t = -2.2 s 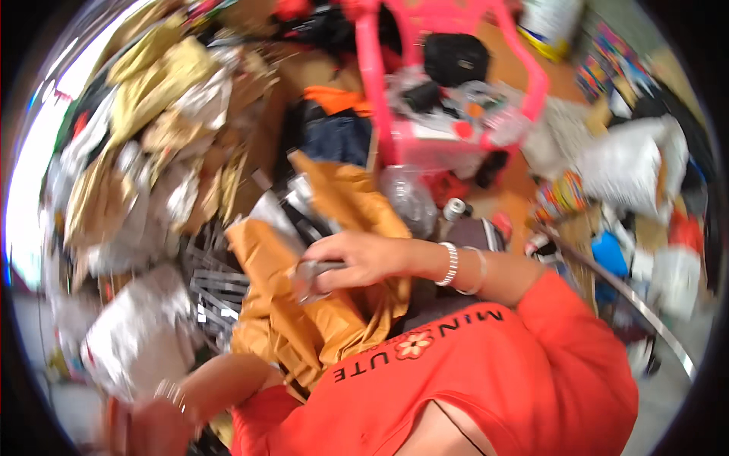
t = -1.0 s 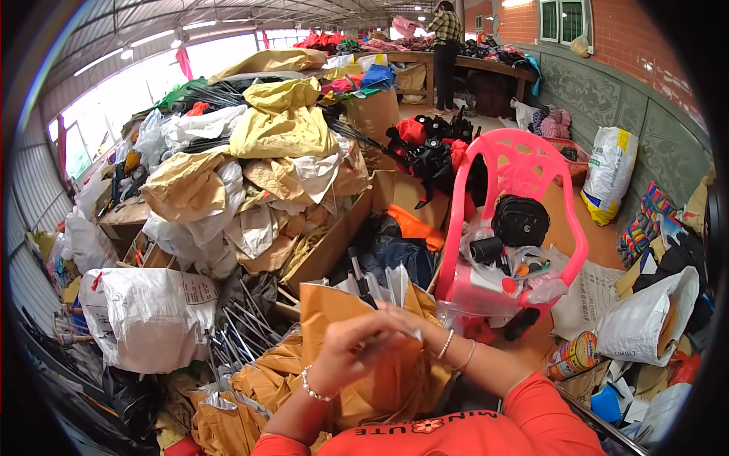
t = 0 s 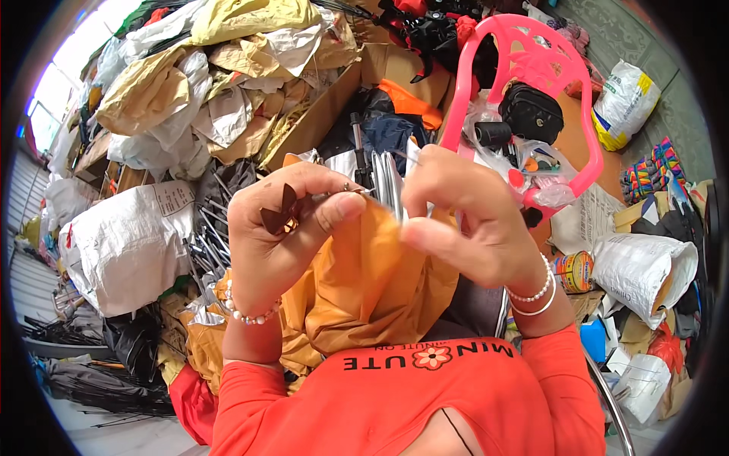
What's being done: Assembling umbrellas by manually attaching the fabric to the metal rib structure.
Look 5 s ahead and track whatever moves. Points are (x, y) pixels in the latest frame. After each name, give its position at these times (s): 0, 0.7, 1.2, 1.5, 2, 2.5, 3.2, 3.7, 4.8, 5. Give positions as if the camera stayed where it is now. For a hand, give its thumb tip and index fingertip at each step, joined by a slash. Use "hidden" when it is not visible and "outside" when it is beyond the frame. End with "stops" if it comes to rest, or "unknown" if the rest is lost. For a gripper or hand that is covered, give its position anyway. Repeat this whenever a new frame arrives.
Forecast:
orange umbrella with silver lining: (370, 262) (371, 252) (371, 251) (370, 250) (371, 249) (374, 245) (370, 250) (367, 251) (378, 247) (414, 275)
thread snips with orange handle: (285, 214) (291, 214) (294, 209) (295, 205) (296, 197) (292, 196) (290, 202) (286, 204) (277, 164) (265, 164)
needle with white thread: (393, 211) (377, 196) (372, 194) (369, 191) (367, 186) (375, 181) (369, 182) (367, 183) (376, 159) (371, 144)
left hand: (354, 217)/(350, 196) (358, 221)/(346, 206) (362, 224)/(349, 204) (363, 223)/(352, 201) (362, 220)/(353, 194) (361, 209)/(348, 182) (354, 209)/(343, 185) (349, 209)/(340, 188) (346, 190)/(356, 168) (336, 198)/(347, 182)
right hand: (413, 240)/(411, 214) (407, 205)/(399, 194) (408, 208)/(396, 196) (403, 207)/(387, 195) (406, 205)/(388, 191) (404, 198)/(396, 187) (395, 200)/(388, 190) (395, 199)/(388, 188) (388, 184)/(368, 139) (388, 175)/(355, 115)

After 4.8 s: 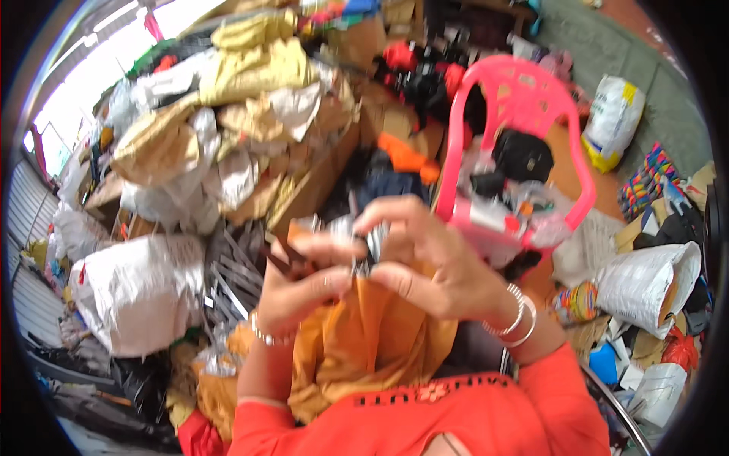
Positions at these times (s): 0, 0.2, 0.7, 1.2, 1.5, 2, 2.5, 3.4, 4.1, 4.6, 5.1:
orange umbrella with silver lining: (370, 325) (395, 345) (406, 302) (356, 317) (364, 324) (364, 306) (299, 312) (334, 325) (342, 332) (333, 327) (299, 342)
thread snips with orange handle: (292, 262) (284, 265) (285, 258) (284, 265) (293, 268) (298, 266) (246, 274) (275, 281) (286, 286) (268, 292) (252, 297)
needle with white thread: (364, 264) (358, 264) (466, 299) (383, 245) (326, 229) (391, 192) (510, 227) (329, 266) (321, 279) (407, 202) (477, 240)
left hand: (345, 282)/(352, 263) (338, 291)/(345, 277) (323, 288)/(334, 276) (322, 276)/(328, 269) (329, 273)/(336, 261) (329, 266)/(338, 259) (272, 271)/(284, 267) (307, 279)/(323, 269) (320, 291)/(330, 277) (282, 279)/(302, 280) (272, 290)/(286, 298)
right hand: (374, 282)/(358, 250) (371, 284)/(346, 245) outside (369, 251)/(350, 226) (311, 249)/(304, 241) (443, 126)/(416, 107) (666, 211)/(660, 198) (357, 277)/(352, 275) (322, 292)/(313, 274) (530, 132)/(513, 137) (590, 213)/(588, 215)

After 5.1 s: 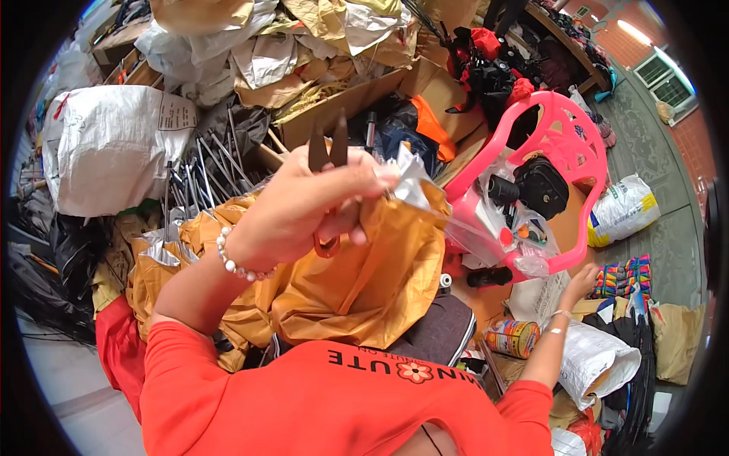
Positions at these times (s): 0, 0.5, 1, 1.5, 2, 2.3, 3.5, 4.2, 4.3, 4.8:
orange umbrella with silver lining: (370, 262) (443, 266) (440, 260) (449, 261) (457, 259) (471, 279) (504, 312) (515, 252) (524, 261) (532, 261)
thread snips with orange handle: (327, 171) (403, 177) (395, 174) (409, 178) (414, 161) (421, 158) (460, 160) (434, 170) (458, 170) (473, 170)
needle with white thread: (490, 237) (475, 188) (468, 179) (471, 187) (483, 178) (514, 172) (538, 196) hidden hidden (703, 295)
left hand: (372, 175)/(376, 195) (450, 191)/(455, 193) (445, 191)/(451, 187) (453, 204)/(459, 191) (456, 193)/(460, 182) (467, 199)/(466, 188) (492, 217)/(492, 207) (470, 202)/(462, 194) (481, 216)/(476, 202) (492, 216)/(487, 202)
right hand: (596, 272)/(592, 273) (508, 228)/(497, 210) (489, 208)/(485, 195) (490, 211)/(487, 205) (499, 203)/(498, 194) (529, 209)/(529, 194) (543, 232)/(547, 220) unknown

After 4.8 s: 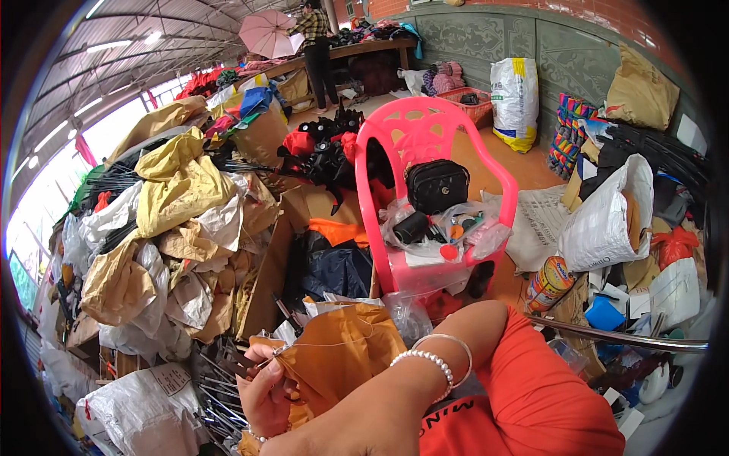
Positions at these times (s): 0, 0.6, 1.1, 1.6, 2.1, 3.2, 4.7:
orange umbrella with silver lining: (344, 351) (291, 392) (293, 405) (293, 408) (301, 407) (293, 399) (302, 414)
thread snips with orange handle: (243, 367) (239, 378) (228, 385) (224, 383) (225, 385) (214, 384) (218, 383)
needle with white thread: (319, 345) (275, 350) (252, 361) (250, 360) (262, 354) (259, 351) hidden
left hand: (274, 372)/(272, 364) (260, 373)/(257, 365) (257, 383)/(255, 375) (253, 382)/(251, 373) (254, 384)/(257, 374) (232, 376)/(246, 375) (261, 391)/(256, 377)
right hand: outside (275, 336)/(271, 335) (258, 363)/(259, 357) (258, 366)/(262, 357) (253, 362)/(255, 353) (247, 345)/(252, 335) (247, 394)/(230, 388)

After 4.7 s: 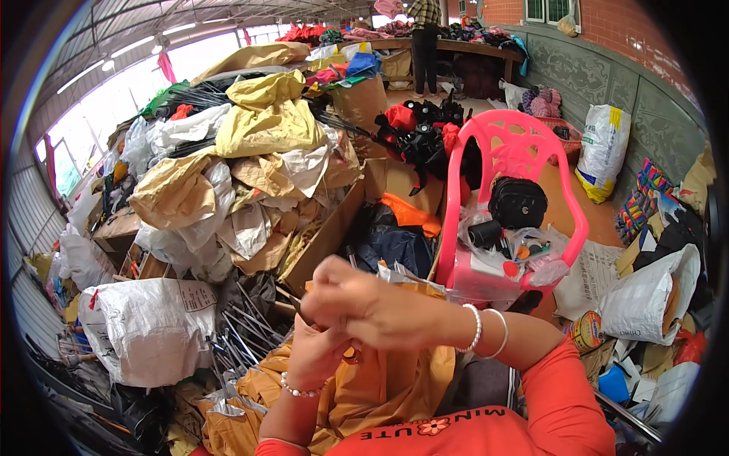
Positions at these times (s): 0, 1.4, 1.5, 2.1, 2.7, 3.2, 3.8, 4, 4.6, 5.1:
orange umbrella with silver lining: (385, 365) (330, 355) (332, 353) (367, 346) (371, 354) (370, 354) (368, 371) (367, 374) (333, 350) (372, 341)
thread snips with orange handle: (302, 310) (292, 309) (293, 306) (305, 300) (305, 302) (306, 322) (305, 315) (316, 321) (276, 327) (322, 325)
needle with white thread: hidden (486, 249) (482, 257) (342, 291) (340, 288) (350, 285) (338, 300) (351, 305) (447, 255) (355, 270)
left hand: (351, 330)/(349, 315) (322, 305)/(327, 316) (323, 301)/(330, 310) (328, 290)/(339, 297) (326, 300)/(337, 305) (328, 305)/(339, 309) (334, 317)/(347, 318) (344, 323)/(355, 323) (293, 318)/(304, 319) (310, 301)/(344, 292)
right hand: (336, 330)/(320, 319) (604, 139)/(598, 134) (592, 146)/(584, 138) (365, 300)/(360, 296) (378, 316)/(347, 288) (384, 317)/(365, 298) (349, 318)/(347, 303) (347, 311)/(345, 295) (605, 170)/(599, 157) (367, 310)/(361, 299)

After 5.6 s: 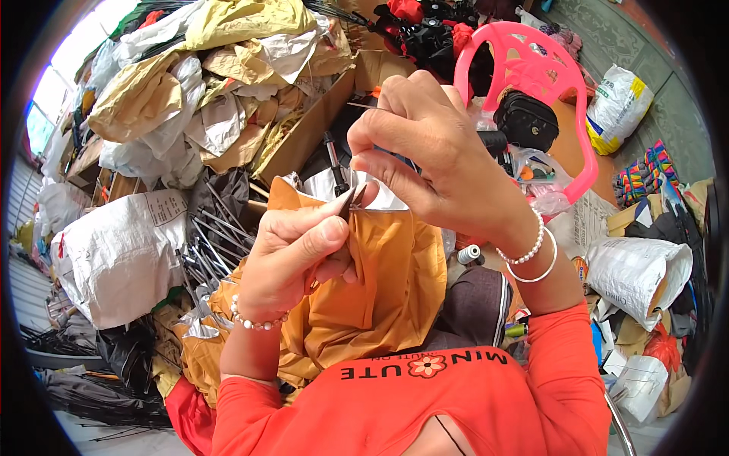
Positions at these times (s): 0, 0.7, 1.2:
orange umbrella with silver lining: (378, 268) (393, 292) (443, 238)
thread snips with orange handle: (336, 226) (384, 291) (433, 237)
left hand: (332, 227)/(365, 203) (409, 304)/(435, 274) (421, 172)/(486, 188)
right hand: (367, 166)/(376, 155) (353, 119)/(348, 117) (425, 69)/(436, 103)

